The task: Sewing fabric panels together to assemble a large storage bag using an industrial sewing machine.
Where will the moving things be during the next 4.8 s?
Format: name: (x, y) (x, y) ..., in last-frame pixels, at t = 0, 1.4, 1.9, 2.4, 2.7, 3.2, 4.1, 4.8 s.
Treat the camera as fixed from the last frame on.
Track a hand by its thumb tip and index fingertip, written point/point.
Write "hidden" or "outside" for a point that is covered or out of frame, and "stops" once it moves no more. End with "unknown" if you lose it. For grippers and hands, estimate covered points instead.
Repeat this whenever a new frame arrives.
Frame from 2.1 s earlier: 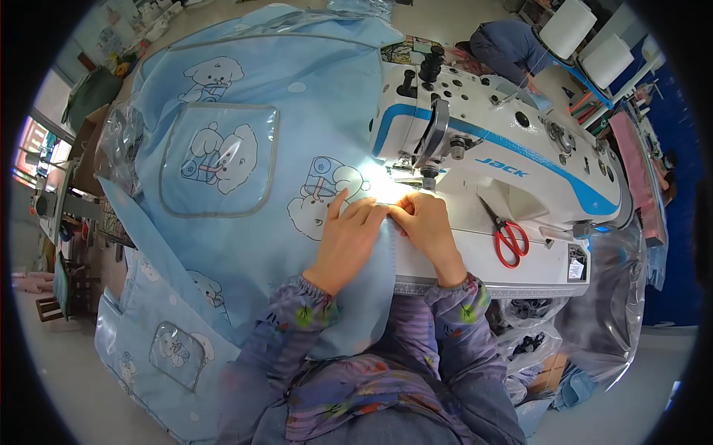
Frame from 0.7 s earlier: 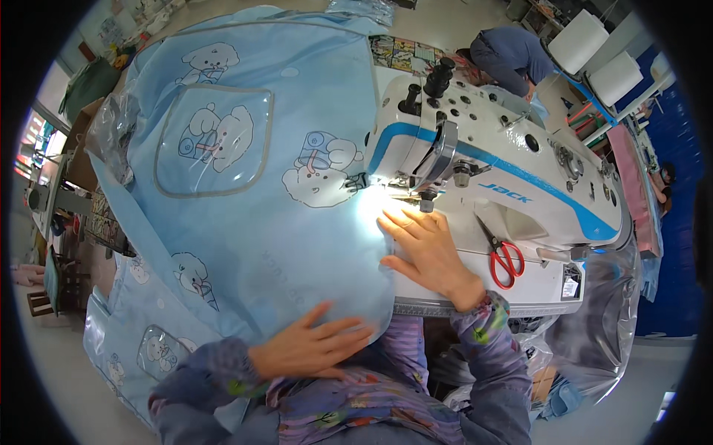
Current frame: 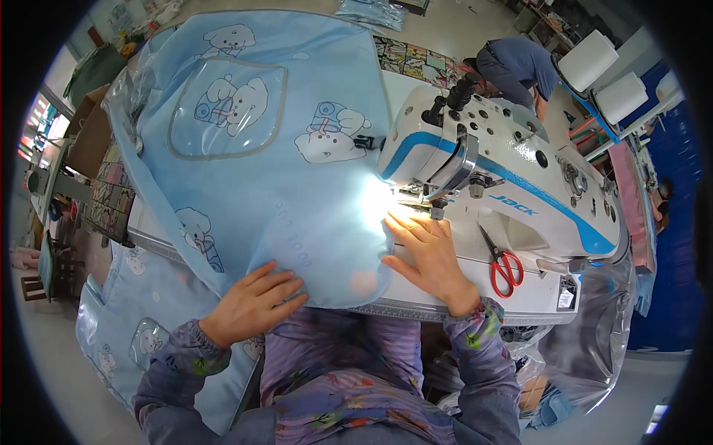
light blue puppy-print fabric cover with clear window: (273, 156) (270, 139) (224, 119) (245, 202) (205, 252) (214, 280) (217, 246) (215, 231)
left hand: (281, 306)/(304, 298) (359, 265)/(368, 243) (352, 357)/(347, 347) (135, 214)/(131, 214) (88, 349)/(79, 336) (103, 375)/(93, 364) (97, 335)/(89, 322) (89, 318)/(95, 307)
right hand: (387, 260)/(390, 220) (393, 246)/(386, 222) (171, 196)/(172, 184) (321, 405)/(309, 403) (400, 311)/(394, 287) (386, 221)/(389, 198) (383, 240)/(387, 212) (380, 253)/(385, 219)

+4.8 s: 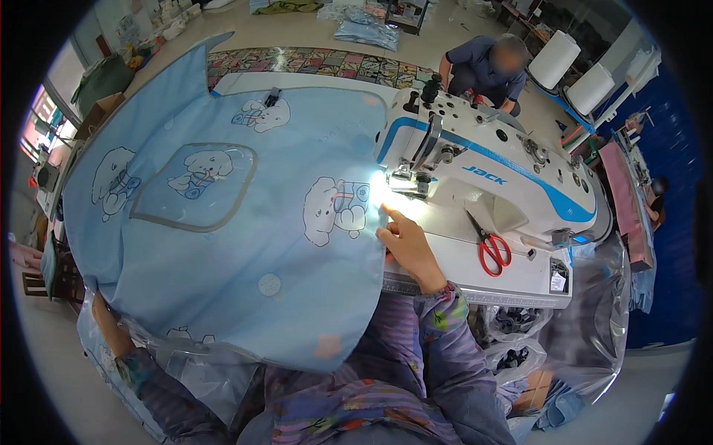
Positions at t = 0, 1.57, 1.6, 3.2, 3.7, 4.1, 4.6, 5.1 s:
light blue puppy-print fabric cover with clear window: (234, 211) (252, 173) (252, 173) (266, 138) (261, 133) (262, 132) (262, 124) (252, 123)
left hand: (95, 293)/(101, 286) (282, 263)/(286, 240) (318, 269)/(329, 249) (359, 212)/(382, 201) (364, 203)/(378, 195) (378, 224)/(380, 206) (379, 249)/(382, 219) (369, 279)/(379, 242)
right hand: (379, 233)/(383, 206) (317, 320)/(308, 309) (309, 322)/(300, 313) (391, 214)/(386, 204) (379, 249)/(381, 229) (320, 332)/(313, 327) (331, 361)/(323, 357) (329, 363)/(318, 360)

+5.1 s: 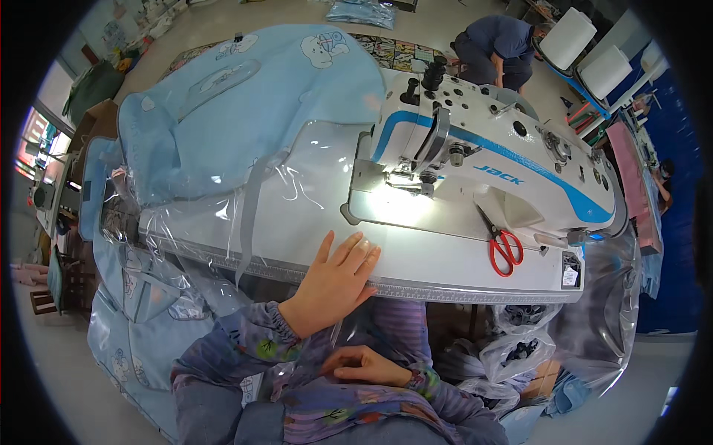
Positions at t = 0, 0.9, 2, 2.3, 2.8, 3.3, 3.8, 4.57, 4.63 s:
light blue puppy-print fabric cover with clear window: (228, 128) (212, 148) (219, 142) (216, 139) (210, 141) (204, 146) (208, 156) stops
left hand: (371, 289)/(380, 250) (330, 280)/(330, 265) (154, 323)/(166, 322) (154, 314)/(163, 311) (157, 283)/(166, 283) (161, 240)/(158, 232) (360, 329)/(376, 314) (357, 289)/(370, 264) (357, 285)/(370, 260)
right hand: (334, 374)/(324, 370) (329, 337)/(328, 326) (332, 388)/(325, 389) (333, 386)/(332, 387) (338, 363)/(335, 361) (335, 351)/(335, 348) (329, 342)/(322, 328) (318, 343)/(307, 334) (319, 338)/(309, 333)

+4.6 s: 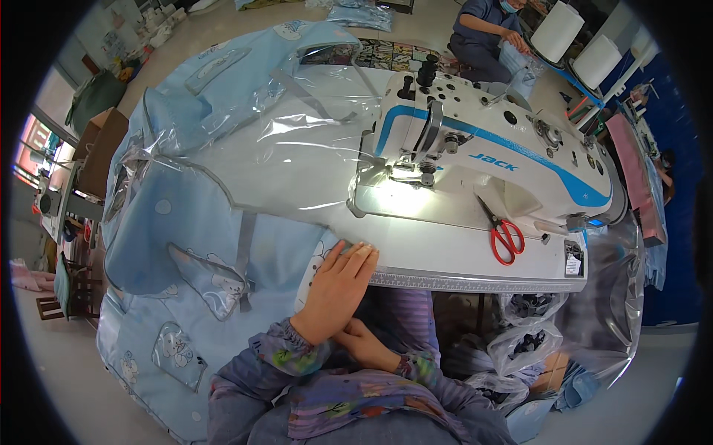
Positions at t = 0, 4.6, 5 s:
light blue puppy-print fabric cover with clear window: (217, 161) (225, 181) (229, 178)
left hand: (363, 277)/(376, 251) (97, 434)/(78, 417) (318, 195)/(316, 176)

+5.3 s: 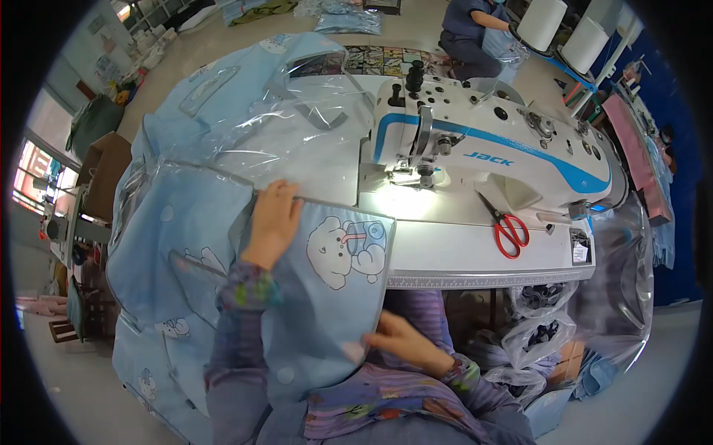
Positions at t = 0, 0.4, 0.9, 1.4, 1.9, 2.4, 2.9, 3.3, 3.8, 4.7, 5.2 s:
light blue puppy-print fabric cover with clear window: (234, 184) (244, 190) (238, 193) (243, 190) (242, 184) (240, 182) (241, 184) (244, 179) (230, 177) (238, 182) (214, 184)
red-handled scissors: (505, 226) (505, 226) (505, 226) (505, 226) (505, 226) (505, 226) (505, 226) (505, 226) (414, 248) (444, 262) (528, 230)
left hand: (305, 202)/(304, 182) (380, 232)/(390, 215) (385, 214)/(387, 202) (381, 204)/(385, 195) (382, 198)/(382, 190) (393, 216)/(380, 191) (377, 197)/(382, 180) (375, 161)/(380, 155) (365, 172)/(366, 167) (214, 194)/(193, 171) (64, 171)/(57, 166)
right hand: (364, 330)/(357, 313) (393, 231)/(386, 220) (394, 216)/(393, 204) (396, 212)/(396, 197) (438, 177)/(440, 178) (500, 190)/(496, 186) (621, 200)/(616, 200) (536, 245)/(538, 236) (418, 250)/(410, 239) (440, 256)/(440, 236) (335, 321)/(314, 293)

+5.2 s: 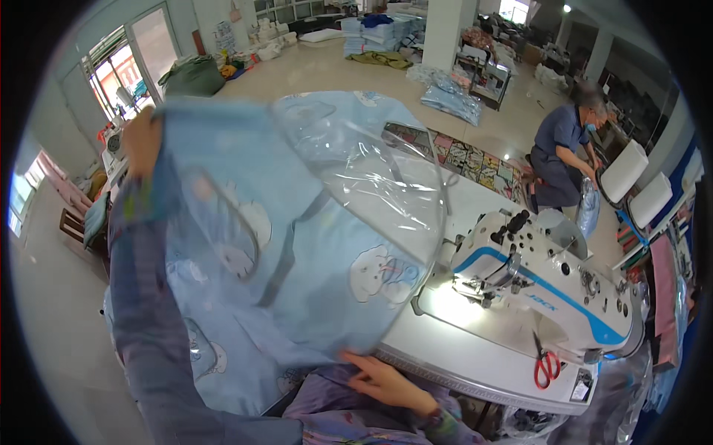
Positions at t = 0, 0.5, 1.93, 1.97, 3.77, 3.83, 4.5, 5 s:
light blue puppy-print fabric cover with clear window: (301, 217) (338, 112) hidden hidden hidden hidden hidden hidden
light blue fabric panel with clear pocket: (200, 356) (200, 356) (133, 309) (143, 298) (390, 259) stops
clear plastic sheet: (618, 400) hidden hidden hidden (617, 443) (616, 442) hidden hidden
left hand: (163, 114)/(158, 104) (516, 184)/(542, 160) (108, 286)/(123, 269) (123, 265)/(134, 246) (344, 260)/(348, 247) (347, 268)/(358, 253) (455, 402)/(471, 392) outside/(580, 441)
right hand: (353, 381)/(345, 351) (365, 224)/(371, 214) (324, 347)/(322, 324) (312, 361)/(306, 330) outside outside unknown

